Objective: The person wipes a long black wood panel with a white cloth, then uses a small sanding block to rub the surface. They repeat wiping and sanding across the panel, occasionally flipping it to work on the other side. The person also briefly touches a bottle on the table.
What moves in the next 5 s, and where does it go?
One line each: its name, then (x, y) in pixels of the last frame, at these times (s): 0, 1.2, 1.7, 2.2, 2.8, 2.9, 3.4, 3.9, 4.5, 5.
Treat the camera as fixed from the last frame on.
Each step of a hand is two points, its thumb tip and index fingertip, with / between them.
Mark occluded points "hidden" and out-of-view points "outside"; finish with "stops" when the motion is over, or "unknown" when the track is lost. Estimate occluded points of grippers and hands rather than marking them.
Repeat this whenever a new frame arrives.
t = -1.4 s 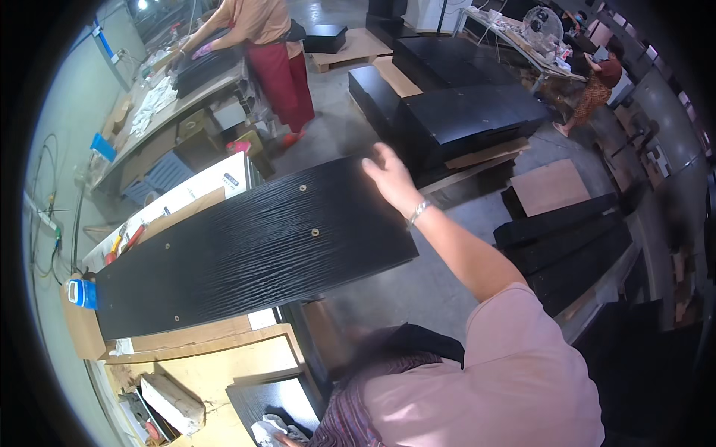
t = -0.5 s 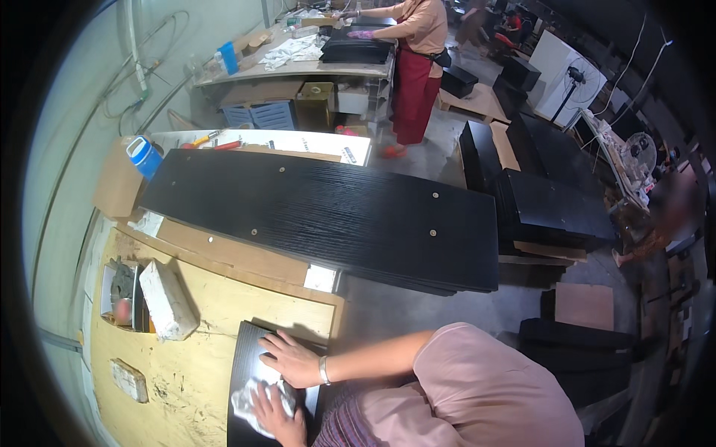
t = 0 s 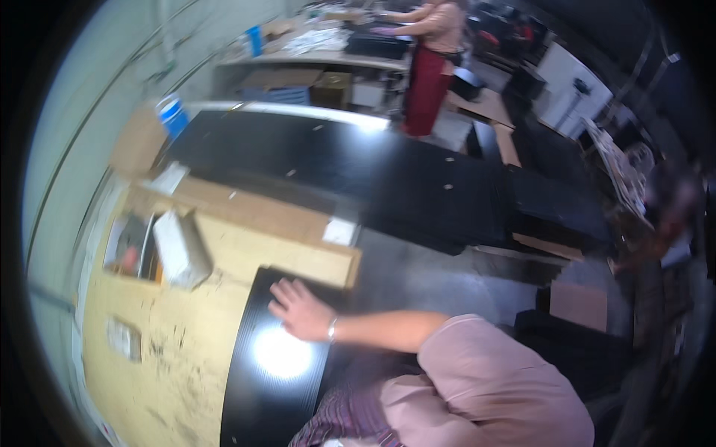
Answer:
white cloth: hidden outside outside outside (248, 441) (277, 379) (259, 314) (297, 318) (306, 404) (306, 387)
left hand: (287, 414)/(264, 395) outside outside outside (259, 417)/(239, 409) (311, 371)/(299, 352) (280, 311)/(261, 297) (290, 322)/(272, 309) (307, 420)/(292, 399) (305, 400)/(289, 379)
right hand: (286, 324)/(276, 303) (305, 282)/(290, 269) (300, 292)/(285, 280) (323, 441)/(285, 439) (361, 411)/(356, 413) (358, 366)/(352, 369) (390, 278)/(385, 278) (345, 280)/(341, 276) (341, 284)/(339, 280) (349, 280)/(348, 281)

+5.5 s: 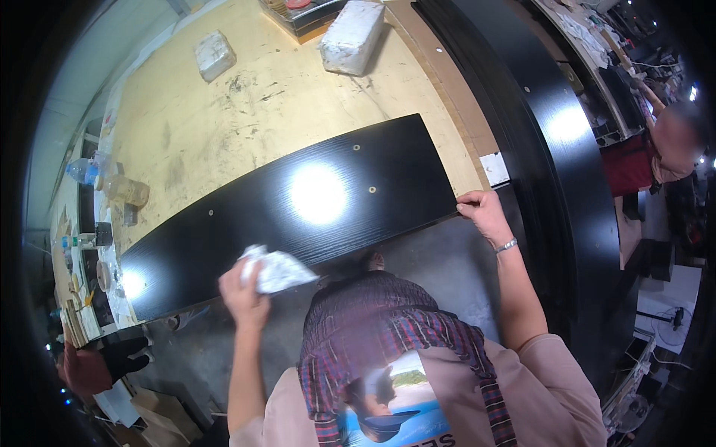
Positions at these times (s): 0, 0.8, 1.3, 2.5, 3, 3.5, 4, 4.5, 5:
white cloth: (274, 270) (197, 274) (137, 280) (164, 302) (183, 337) (169, 342) (165, 347) (150, 342) (155, 338)
left hand: (256, 287)/(258, 261) (204, 284)/(187, 267) (143, 287)/(130, 279) (169, 316)/(157, 299) (186, 349)/(179, 340) (173, 352)/(168, 344) (170, 357)/(163, 349) (151, 348)/(148, 342) (156, 344)/(153, 337)
right hand: (456, 206)/(454, 201) (458, 167)/(467, 161) (254, 215)/(249, 184) (226, 227)/(213, 202) (186, 238)/(173, 220) (129, 286)/(129, 279) (121, 289)/(124, 287) (137, 294)/(130, 289) (134, 281)/(129, 280)

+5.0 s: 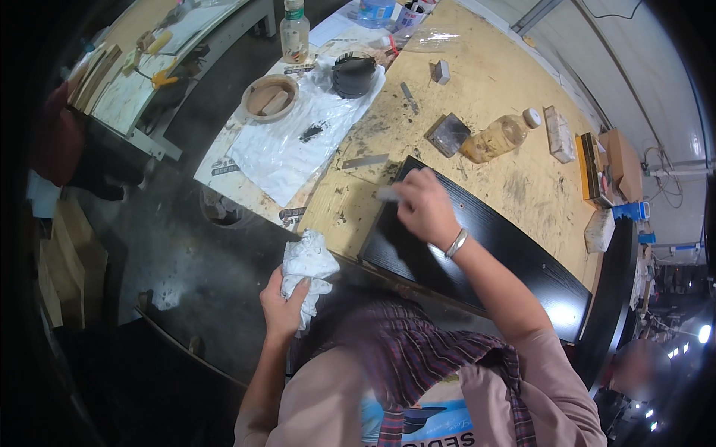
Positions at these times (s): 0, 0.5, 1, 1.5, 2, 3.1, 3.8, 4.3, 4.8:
white cloth: (307, 269) (310, 277) (306, 272) (303, 266) (299, 254) (421, 221) (524, 247) (519, 246) (515, 241)
small gray sanding block: (389, 194) (399, 180) (423, 145) (433, 168) (465, 191) (515, 227) (568, 270) (591, 295) (587, 294)
left hand: (305, 280)/(294, 262) (307, 287)/(295, 268) (304, 284)/(294, 266) (300, 278)/(290, 260) (295, 266)/(289, 246) (412, 234)/(411, 204) (517, 254)/(528, 234) (511, 252)/(525, 231) (508, 248)/(520, 226)
right hand: (405, 203)/(394, 190) (413, 191)/(403, 179) (432, 150)/(426, 143) (432, 174)/(437, 171) (462, 197)/(466, 199) (508, 233)/(508, 235) (561, 272)/(561, 272) (588, 296)/(589, 295) (583, 296)/(584, 291)

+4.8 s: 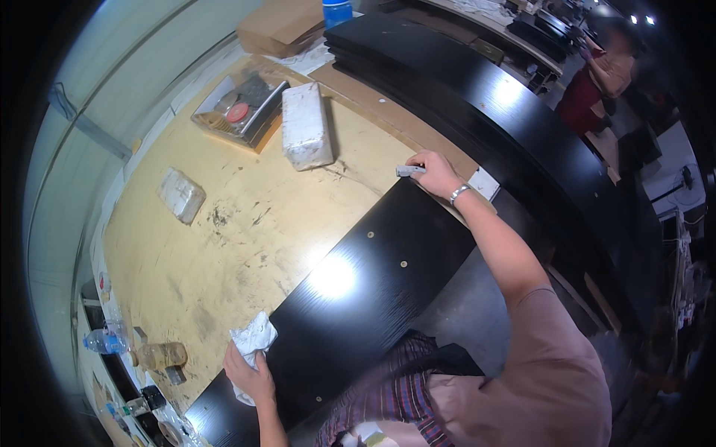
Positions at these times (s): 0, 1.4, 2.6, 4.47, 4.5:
white cloth: (253, 343) (251, 345) (312, 297) (302, 292) (302, 293)
small gray sanding block: (409, 171) (410, 174) (441, 177) (474, 257) (468, 266)
left hand: (258, 354)/(233, 342) (255, 357)/(230, 345) (305, 311)/(297, 285) (293, 308)/(284, 284) (292, 308)/(284, 284)
right hand: (415, 174)/(409, 166) (410, 176)/(406, 170) (441, 185)/(434, 172) (470, 264)/(474, 252) (465, 270)/(468, 257)

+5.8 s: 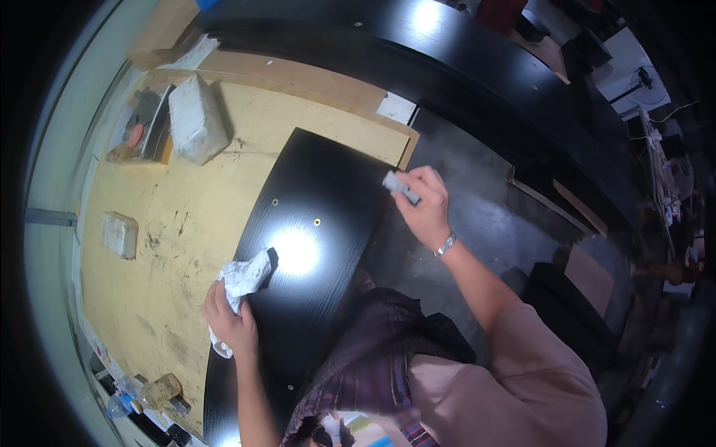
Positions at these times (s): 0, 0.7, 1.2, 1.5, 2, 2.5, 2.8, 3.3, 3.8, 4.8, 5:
white cloth: (241, 285) (204, 394) outside outside outside outside outside outside (302, 404) (290, 296) (268, 317)
small gray sanding block: (399, 187) (350, 290) (281, 441) outside outside (284, 429) outside outside outside hidden hidden
left hand: (239, 302)/(221, 281) (207, 403)/(186, 395) outside outside outside outside outside outside outside (272, 381)/(227, 365) (297, 335)/(269, 311)
right hand: (397, 192)/(398, 173) (350, 296)/(347, 284) (287, 443)/(276, 442) outside outside (285, 438)/(276, 432) outside outside (318, 405)/(291, 405) (319, 303)/(286, 277) (322, 340)/(292, 332)

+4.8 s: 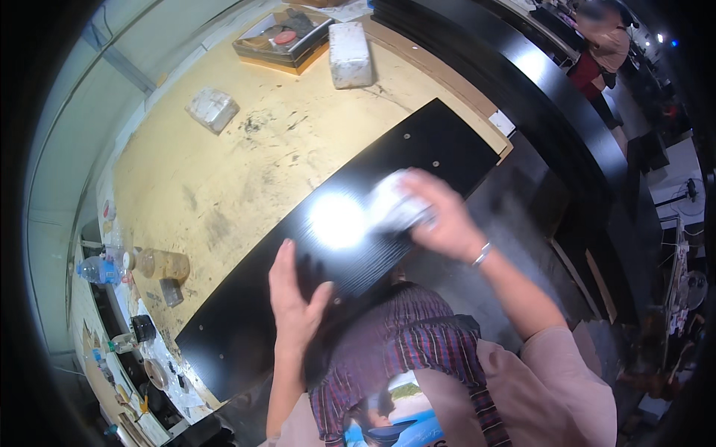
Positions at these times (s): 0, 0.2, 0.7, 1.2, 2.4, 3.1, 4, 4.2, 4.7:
white cloth: (396, 205) (353, 223) (431, 192) (293, 219) (192, 392) (229, 412) (356, 304) (229, 310) (379, 198)
long black wood panel: (308, 268) (308, 268) (308, 268) (308, 268) (332, 278) (327, 276) (203, 239) (190, 210) (205, 176)
left hand: (327, 283)/(292, 244) (365, 255)/(356, 219) (433, 208)/(448, 186) (291, 210)/(278, 195) (202, 397)/(192, 400) (200, 411)/(196, 402) (356, 308)/(350, 278) (237, 302)/(218, 297) (420, 171)/(437, 153)
right hand: (416, 222)/(404, 186) (394, 264)/(376, 241) (369, 276)/(348, 260) (376, 280)/(351, 265) (394, 276)/(366, 262) (387, 269)/(361, 267) (244, 147)/(236, 109) (232, 123)/(226, 73) (238, 108)/(227, 63)

